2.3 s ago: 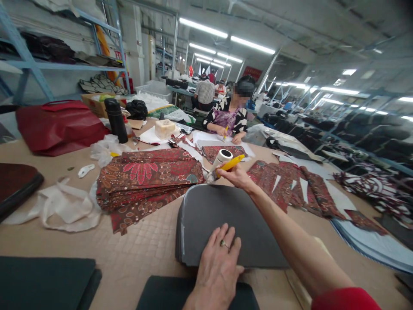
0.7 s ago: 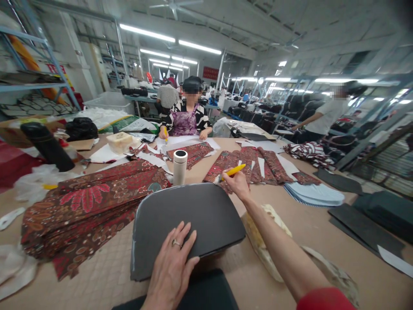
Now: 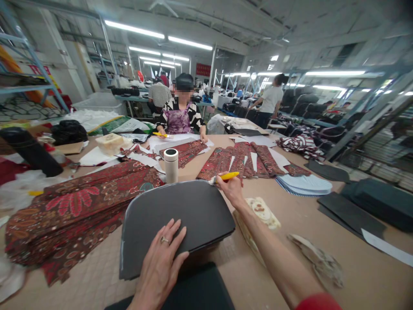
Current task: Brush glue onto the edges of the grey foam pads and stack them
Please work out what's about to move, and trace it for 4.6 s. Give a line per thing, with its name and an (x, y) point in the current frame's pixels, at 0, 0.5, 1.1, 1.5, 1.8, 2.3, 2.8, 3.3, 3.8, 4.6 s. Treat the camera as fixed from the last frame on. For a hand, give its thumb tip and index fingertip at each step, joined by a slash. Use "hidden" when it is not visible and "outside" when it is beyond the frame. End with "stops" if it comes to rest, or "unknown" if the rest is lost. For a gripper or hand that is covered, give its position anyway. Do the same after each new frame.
yellow-handled glue brush: (225, 177) (238, 196) (272, 272) (204, 273) (144, 267) (163, 277) (222, 247) (256, 250) (189, 272) (235, 251)
left hand: (183, 249)/(187, 230) (184, 249)/(187, 229) (182, 250)/(185, 232) (116, 244)/(133, 233) (117, 244)/(137, 237) (129, 259)/(137, 239) (130, 257)/(138, 236) (131, 256)/(138, 235) (128, 260)/(137, 238) (132, 253)/(137, 234)
right hand: (218, 177)/(216, 178) (230, 193)/(228, 194) (254, 255)/(253, 247) (183, 274)/(186, 258) (122, 282)/(129, 270) (139, 282)/(145, 277) (205, 245)/(208, 247) (233, 245)/(233, 247) (157, 274)/(163, 270) (208, 247)/(211, 249)

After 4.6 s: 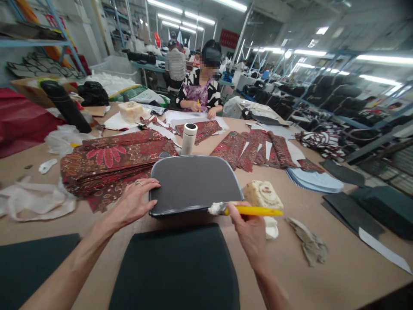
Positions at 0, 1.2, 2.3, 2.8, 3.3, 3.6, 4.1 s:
yellow-handled glue brush: (245, 210) (241, 203) (286, 245) outside outside outside outside
left hand: (156, 200)/(159, 188) (156, 197)/(159, 186) (220, 238)/(221, 228) (291, 297)/(288, 296) outside (254, 292)/(262, 305) (124, 307)/outside
right hand: (223, 204)/(223, 207) (239, 198)/(236, 204) (284, 241)/(275, 228) (334, 308)/(323, 291) outside outside outside

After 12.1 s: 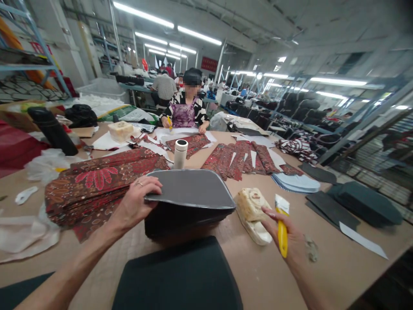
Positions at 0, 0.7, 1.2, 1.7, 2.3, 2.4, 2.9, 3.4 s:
yellow-handled glue brush: (283, 226) (305, 267) outside outside (262, 298) (258, 298) (256, 305) (251, 303)
grey foam pad: (189, 189) (185, 203) outside outside (186, 300) (184, 300) outside outside
right hand: (263, 223)/(268, 216) (275, 262)/(276, 235) outside/(288, 274) outside/(258, 279) (246, 306)/(247, 271) (243, 305)/(244, 270) outside/(242, 278) outside/(238, 279)

